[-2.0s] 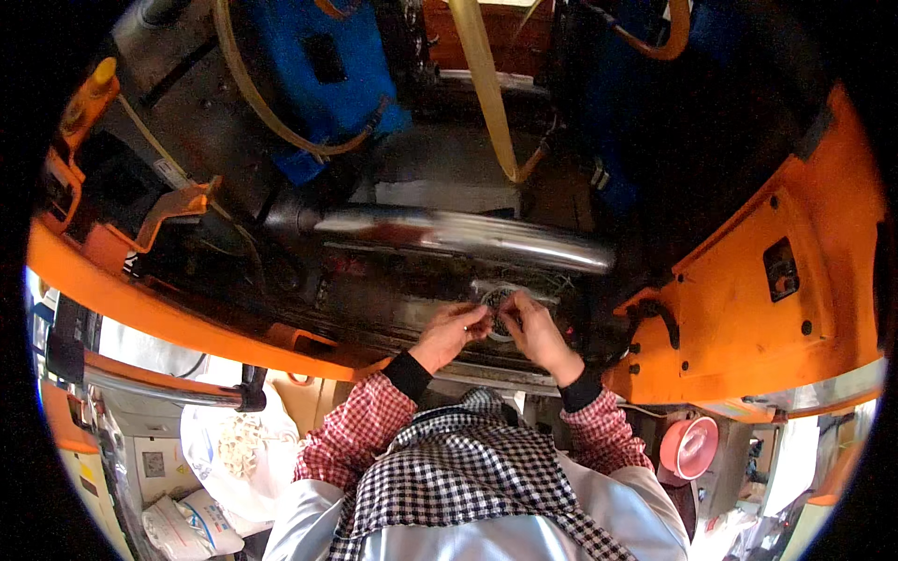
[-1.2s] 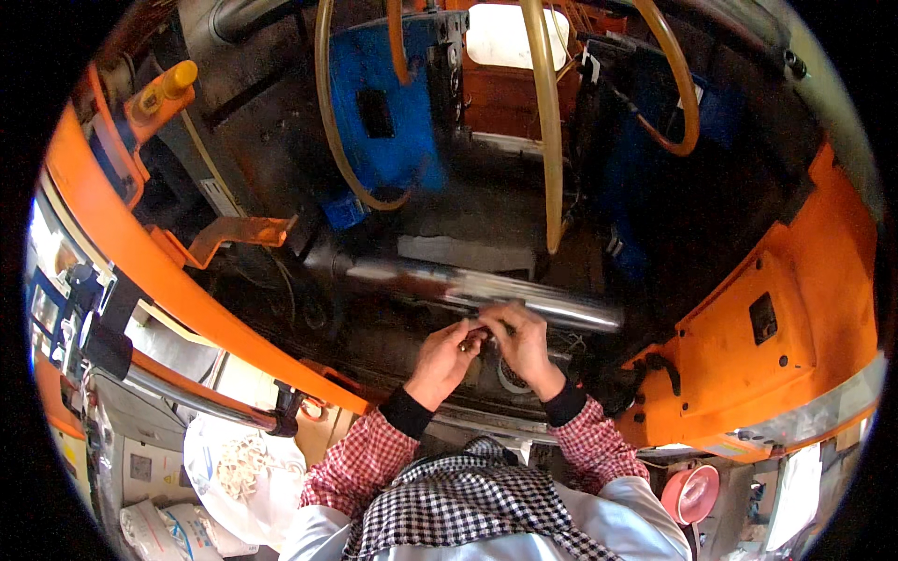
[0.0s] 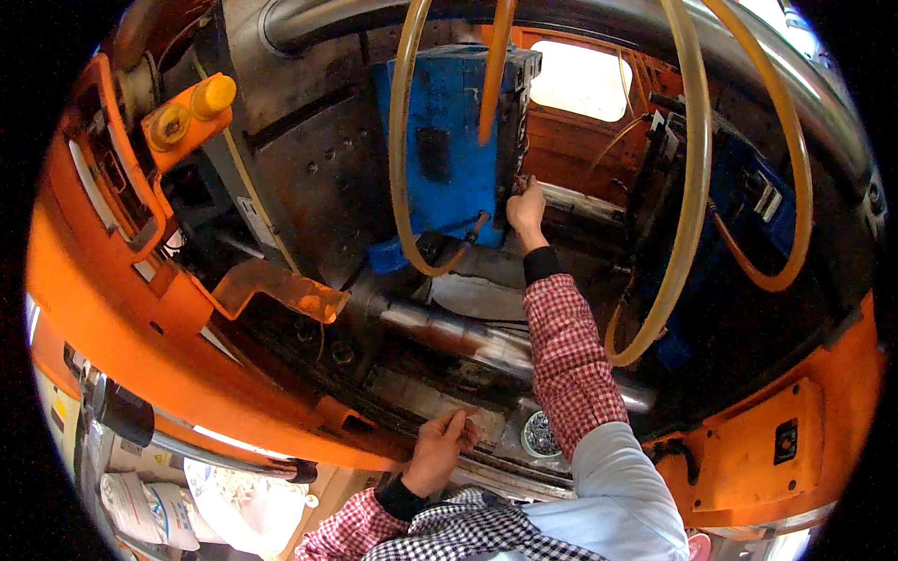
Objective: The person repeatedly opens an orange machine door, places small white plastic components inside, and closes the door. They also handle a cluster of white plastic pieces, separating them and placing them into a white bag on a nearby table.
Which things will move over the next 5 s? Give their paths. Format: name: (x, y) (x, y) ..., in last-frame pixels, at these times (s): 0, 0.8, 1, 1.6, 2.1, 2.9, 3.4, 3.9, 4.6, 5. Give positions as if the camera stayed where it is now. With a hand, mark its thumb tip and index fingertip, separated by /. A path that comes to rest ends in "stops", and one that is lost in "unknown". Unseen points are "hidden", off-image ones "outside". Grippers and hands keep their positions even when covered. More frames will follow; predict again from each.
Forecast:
left hand: (463, 417)/(474, 416) (472, 377)/(482, 390) (467, 371)/(483, 380) (468, 395)/(480, 401) (463, 392)/(476, 393) (465, 381)/(480, 395) (463, 396)/(479, 403) (461, 409)/(472, 414) (460, 426)/(475, 420) (439, 398)/(474, 406)
right hand: (522, 193)/(529, 172) (488, 389)/(485, 379) (493, 370)/(491, 363) (532, 163)/(538, 155) (523, 162)/(538, 147) (478, 398)/(478, 389) (542, 174)/(545, 174) (530, 131)/(535, 131) (527, 156)/(527, 131) (466, 362)/(468, 351)

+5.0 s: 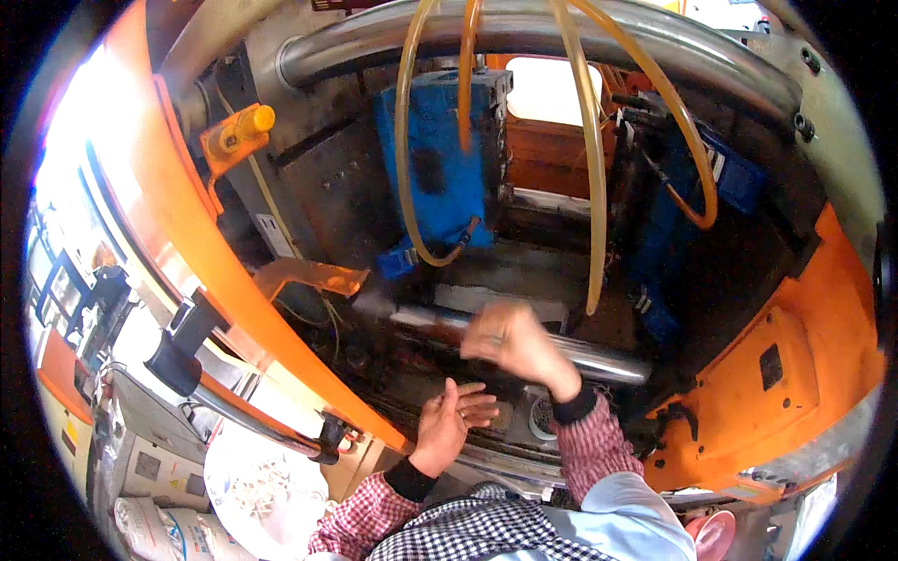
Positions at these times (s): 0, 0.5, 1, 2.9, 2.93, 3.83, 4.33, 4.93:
orange sliding machine door: (210, 273) (210, 273) (210, 273) (210, 273) (210, 273) (210, 273) (233, 271) (386, 233)
left hand: (451, 380)/(484, 388) (458, 378)/(499, 388) (451, 403)/(490, 411) (453, 419)/(487, 432) (453, 419)/(487, 432) (465, 425)/(491, 436) (301, 420)/(291, 407) (470, 512)/(478, 490)
right hand: (473, 342)/(474, 333) (487, 390)/(483, 383) (526, 149)/(530, 146) (516, 162)/(509, 142) (517, 164)/(510, 145) (517, 205)/(513, 189) (521, 216)/(529, 203) (488, 516)/(498, 516)

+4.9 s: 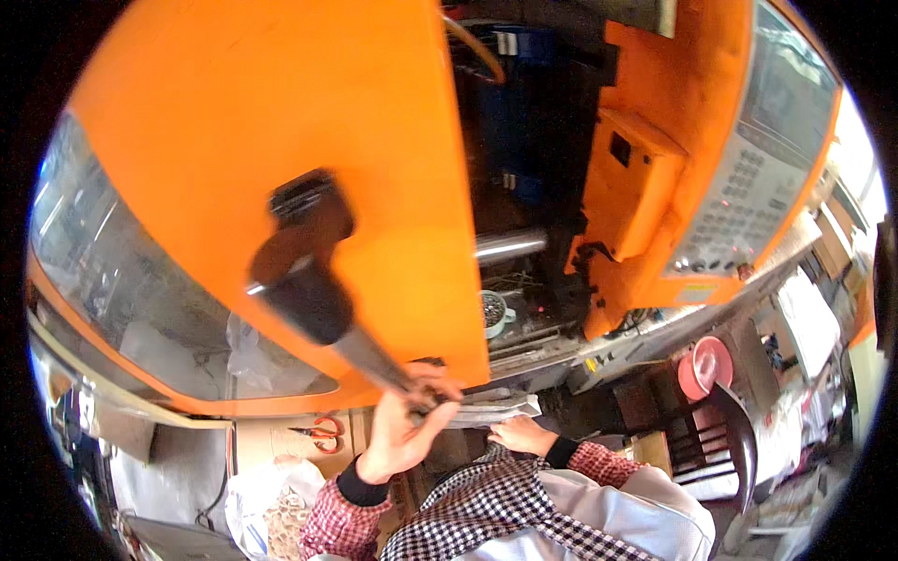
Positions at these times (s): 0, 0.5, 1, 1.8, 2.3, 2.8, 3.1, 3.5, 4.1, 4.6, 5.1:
orange sliding machine door: (267, 210) (386, 241) (239, 380) stops
white plastic runner with molded parts: hidden hidden hidden (338, 543) (335, 559) outside (338, 559) (324, 555) (336, 554) (333, 560) (341, 551)
white plastic disc with stem: hidden hidden hidden (374, 528) (352, 532) (357, 531) hidden hidden hidden hidden hidden
white plastic disc with stem: hidden hidden hidden (351, 539) (340, 549) (341, 552) (337, 549) (334, 550) (352, 555) (350, 550) hidden
white plastic disc with stem: hidden hidden hidden outside outside outside outside outside (300, 559) outside (360, 549)
white plastic disc with stem: hidden hidden hidden (325, 550) outside outside outside (319, 560) stops
left hand: (449, 403)/(441, 377) (646, 348)/(644, 312) (643, 361)/(636, 324) (348, 558)/(353, 545) (342, 559)/(342, 554) (347, 560)/(348, 557) outside (340, 556)/(338, 554) (346, 557)/(341, 556) (342, 557)/(347, 550) outside
right hand: (489, 438)/(498, 433) (509, 432)/(504, 413) (467, 431)/(460, 424) (316, 513)/(319, 518) (357, 539)/(355, 537) (353, 534)/(346, 530) (311, 512)/(330, 516) (332, 554)/(332, 556) (350, 550)/(343, 546) (347, 545)/(339, 550) (331, 535)/(349, 538)

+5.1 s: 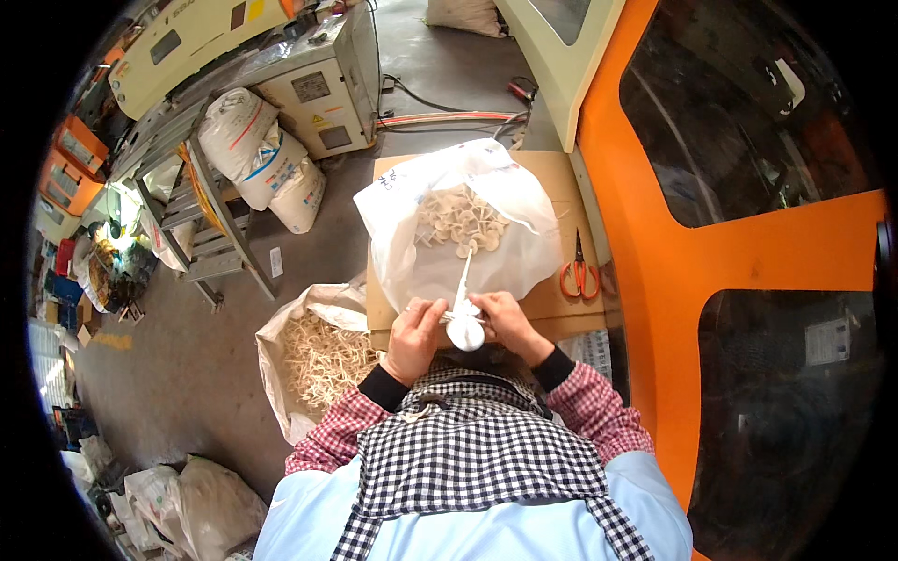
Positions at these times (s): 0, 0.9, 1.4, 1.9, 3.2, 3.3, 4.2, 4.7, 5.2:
white plastic runner with molded parts: (459, 309) (467, 309) (461, 307) (455, 308) (432, 327) (449, 330) (425, 295) (445, 320) (421, 295)
white plastic disc with stem: (466, 334) (487, 288) (494, 297) (489, 302) hidden hidden hidden hidden hidden
white plastic disc with stem: (453, 293) (474, 307) (469, 306) (465, 307) (451, 311) (452, 311) (451, 293) (462, 309) (432, 321)
left hand: (436, 315)/(443, 301) (445, 319)/(454, 311) (436, 321)/(445, 311) (431, 320)/(440, 306) (418, 332)/(422, 309) (421, 338)/(432, 318) (416, 306)/(421, 295) (414, 319)/(421, 300) (425, 311)/(436, 308)
right hand: (474, 290)/(470, 312) (487, 295)/(473, 276) (493, 303)/(491, 288) (493, 305)/(495, 299) (460, 300)/(461, 321) (457, 293)/(464, 311) (453, 299)/(451, 291) (465, 283)/(457, 307) (451, 326)/(436, 312)

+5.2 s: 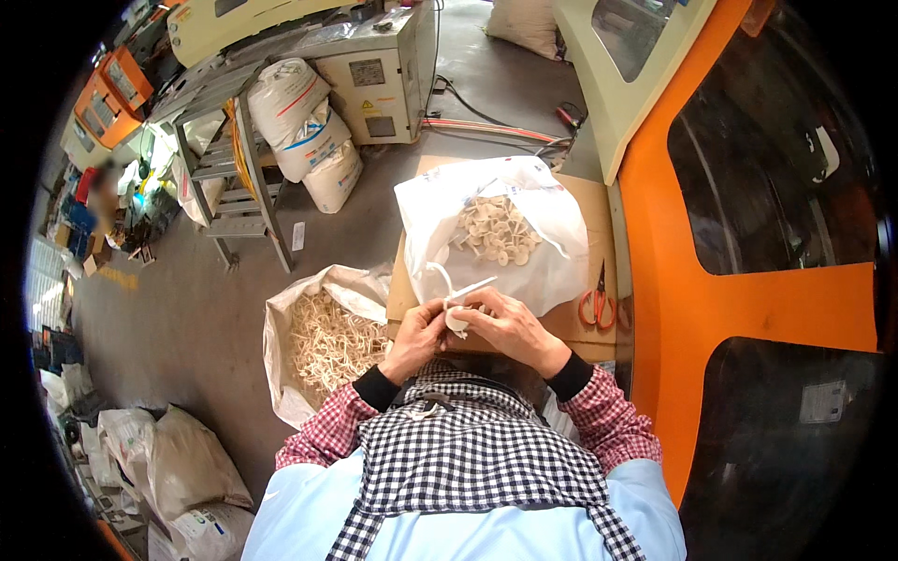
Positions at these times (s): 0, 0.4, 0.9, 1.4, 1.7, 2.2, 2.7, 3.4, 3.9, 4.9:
orange sliding machine door: (744, 306) (744, 306) (744, 306) (744, 306) (744, 306) (744, 306) (744, 306) (826, 422) (828, 365) (833, 301)
white plastic runner with molded parts: (450, 293) (460, 311) (493, 344) (348, 353) (309, 312) hidden hidden hidden hidden hidden
white plastic disc with stem: (457, 320) (473, 341) (505, 369) (480, 327) (488, 308) hidden hidden hidden hidden hidden
left hand: (450, 309)/(462, 309) (449, 316)/(454, 311) (455, 351)/(465, 335) (356, 363)/(355, 358) (319, 322)/(309, 323) (417, 344)/(419, 345) (523, 403)/(522, 401) (545, 395)/(541, 392) (567, 472)/(582, 471) (645, 491)/(653, 495)
right hand: (474, 328)/(463, 312) (479, 329)/(475, 328) (484, 335)/(472, 345) (482, 320)/(471, 331) (487, 310)/(482, 316) (516, 224)/(503, 227) (647, 514)/(656, 511) outside (686, 477)/(702, 488) (757, 469)/(760, 463)

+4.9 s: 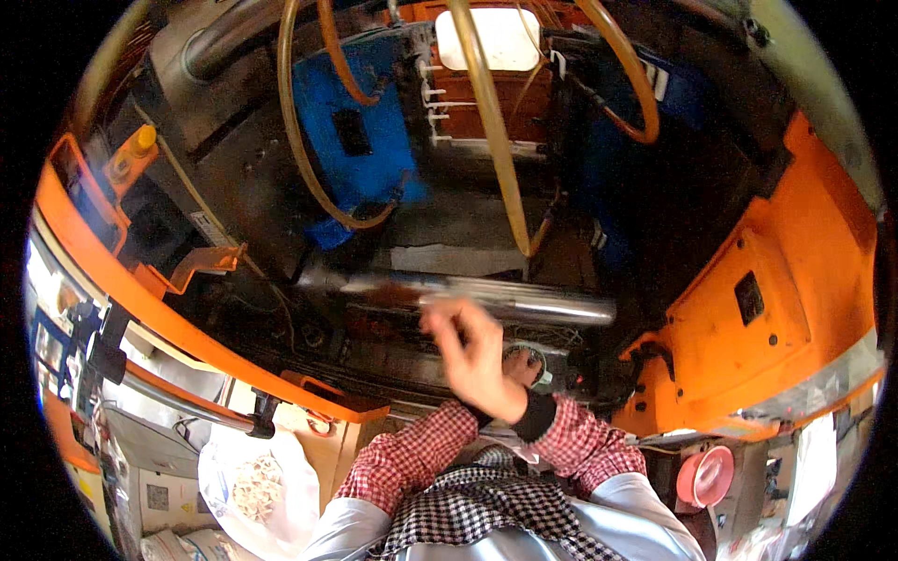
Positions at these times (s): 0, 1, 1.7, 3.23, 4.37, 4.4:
white plastic runner with molded parts: (432, 105) (465, 128) (515, 315) (250, 504) hidden hidden
left hand: (531, 371)/(541, 358) (537, 378)/(542, 357) (521, 357)/(521, 356) (318, 517)/(326, 515) (393, 363)/(405, 368) (394, 363)/(405, 368)
right hand: (434, 315)/(429, 309) (496, 131)/(496, 137) (554, 315)/(555, 313) (307, 496)/(301, 487) (453, 142)/(458, 145) (453, 141)/(458, 144)

